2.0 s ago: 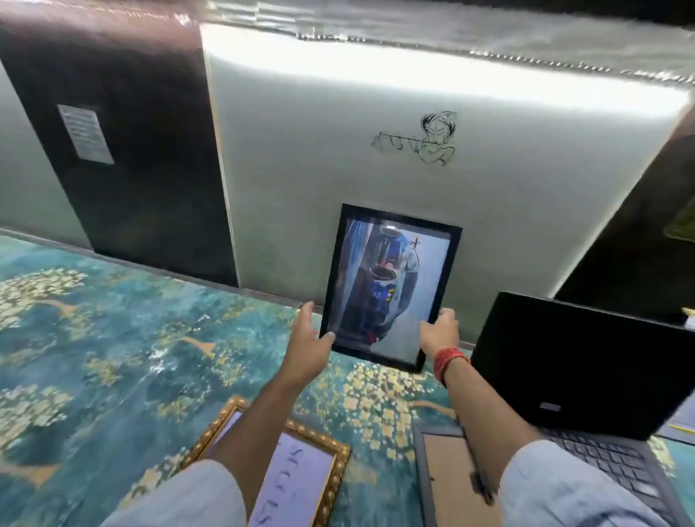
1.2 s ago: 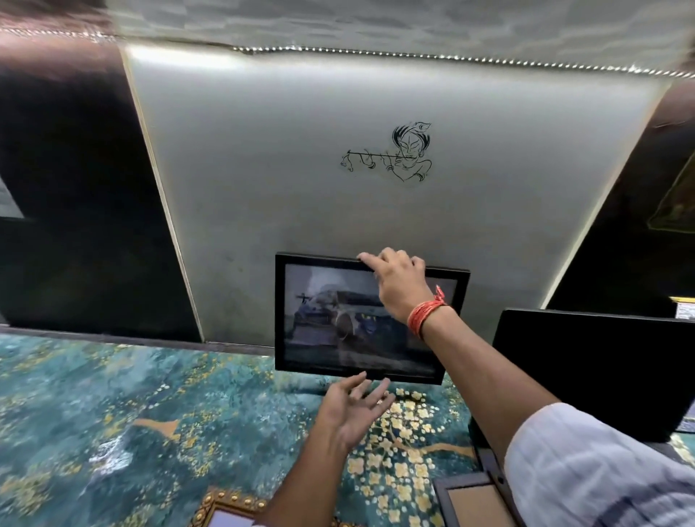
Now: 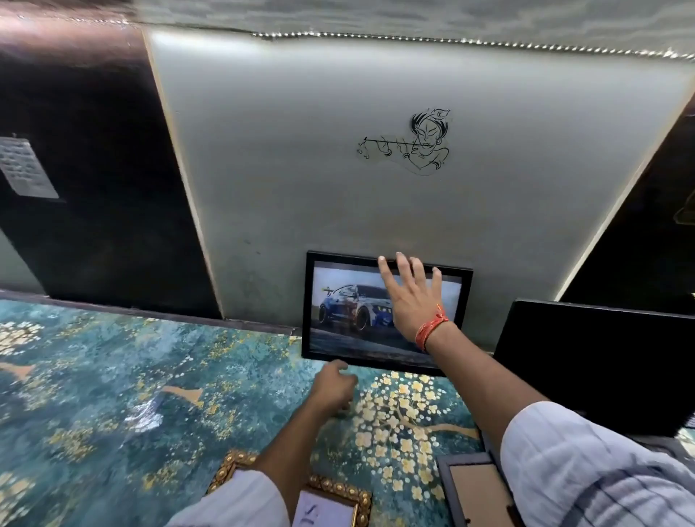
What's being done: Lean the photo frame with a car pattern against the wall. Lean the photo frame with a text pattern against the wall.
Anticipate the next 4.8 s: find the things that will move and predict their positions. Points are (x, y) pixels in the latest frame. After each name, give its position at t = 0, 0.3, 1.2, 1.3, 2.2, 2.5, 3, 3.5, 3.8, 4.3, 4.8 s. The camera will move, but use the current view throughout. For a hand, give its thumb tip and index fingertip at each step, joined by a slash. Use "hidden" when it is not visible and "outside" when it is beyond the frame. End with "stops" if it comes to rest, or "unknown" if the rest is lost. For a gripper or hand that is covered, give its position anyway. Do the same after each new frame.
gold 'Success is a Journey' frame: (304, 504) (304, 504) (199, 436) (193, 402) (242, 313) (257, 307) (258, 303) stops
small 'Great Things' frame: (480, 495) (480, 495) (480, 495) (480, 495) (480, 495) (480, 495) (480, 495) (480, 495) (480, 495) outside outside
left hand: (352, 379)/(346, 368) (284, 418)/(281, 410) (172, 442)/(153, 385) (165, 403)/(170, 374) (188, 303)/(190, 308) (205, 306)/(211, 288) (210, 318)/(207, 285) (222, 339)/(224, 316) (289, 357)/(284, 341) outside/(448, 488) outside/(452, 509)
right hand: (398, 304)/(384, 257) (350, 416)/(364, 372) (217, 362)/(211, 340) (178, 350)/(161, 324) (280, 303)/(283, 297) (293, 300)/(301, 295) (274, 288)/(292, 287) (266, 312)/(295, 294) (311, 360)/(335, 343) outside/(547, 514) (521, 518)/(520, 486)

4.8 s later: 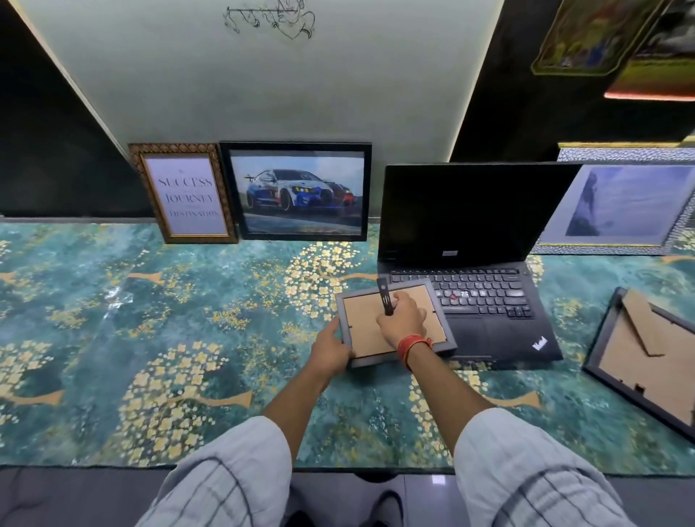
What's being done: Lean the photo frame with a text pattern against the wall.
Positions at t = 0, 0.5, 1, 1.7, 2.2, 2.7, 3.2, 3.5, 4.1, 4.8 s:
small 'Great Things' frame: (393, 323) (320, 324) (263, 316) (256, 301) (263, 292) (269, 301) (265, 292) (263, 300) (254, 295) (254, 295)
left hand: (354, 357)/(344, 318) (276, 355)/(290, 316) (216, 339)/(223, 313) (216, 301)/(214, 292) (206, 279)/(224, 286) (177, 256)/(238, 290) (184, 253)/(231, 282) (184, 261)/(230, 289) (236, 199)/(243, 188) outside/(694, 232)
right hand: (383, 315)/(389, 299) (310, 295)/(313, 294) (253, 292)/(257, 295) (238, 282)/(249, 281) (276, 257)/(292, 265) (292, 277)/(293, 280) (286, 269)/(289, 267) (283, 277)/(291, 276) (344, 254)/(361, 249) outside

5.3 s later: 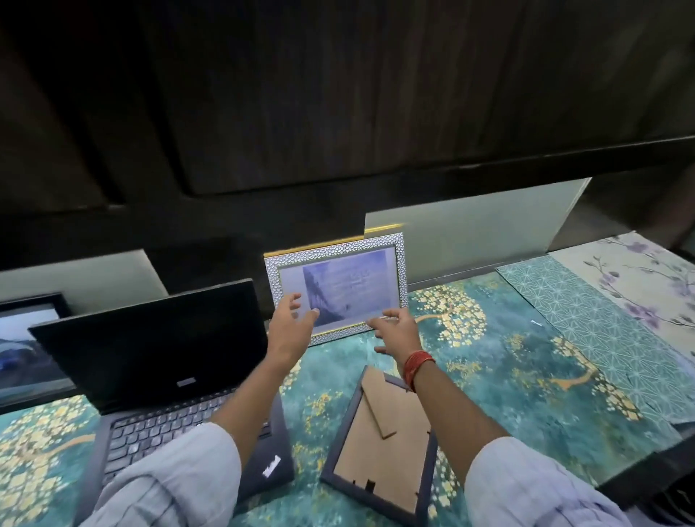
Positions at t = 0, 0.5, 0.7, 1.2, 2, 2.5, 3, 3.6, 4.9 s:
silver 'Small Steps' frame: (341, 289) (340, 290) (341, 294) (359, 295) (347, 267) (335, 274) stops
dark 'Stay Focused' frame: (383, 443) (383, 443) (383, 443) (383, 443) (383, 443) (383, 443) (383, 443) (398, 444) (371, 392)
left hand: (315, 310)/(301, 296) (276, 259)/(259, 279) (278, 264)/(275, 278) (287, 280)/(295, 294) (316, 307)/(304, 287) (308, 319)/(284, 291) (314, 333)/(291, 307) (404, 459)/(355, 399) (356, 380)/(319, 365)
right hand: (367, 320)/(379, 314) (377, 332)/(384, 326) (378, 330)/(385, 327) (384, 314)/(396, 328) (395, 256)/(395, 260) (378, 256)/(377, 258) (378, 281)/(393, 271) (390, 395)/(381, 391) (380, 379)/(377, 384)

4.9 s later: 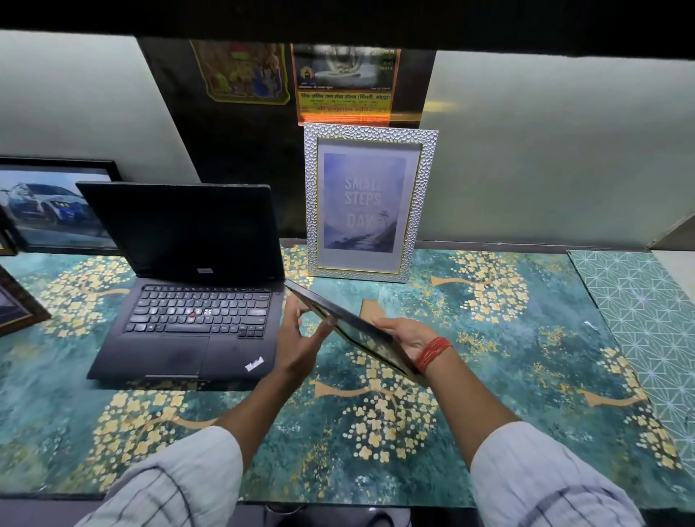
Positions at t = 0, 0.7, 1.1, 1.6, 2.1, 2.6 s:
dark 'Stay Focused' frame: (356, 332) (371, 333) (380, 324) (385, 327) (377, 330) (369, 332)
left hand: (335, 313)/(311, 289) (345, 307)/(345, 311) (357, 294)/(349, 298) (355, 301)/(353, 305) (332, 283)/(357, 310) (318, 310)/(312, 300)
right hand: (371, 324)/(367, 327) (389, 329)/(394, 342) (414, 317)/(395, 319) unknown

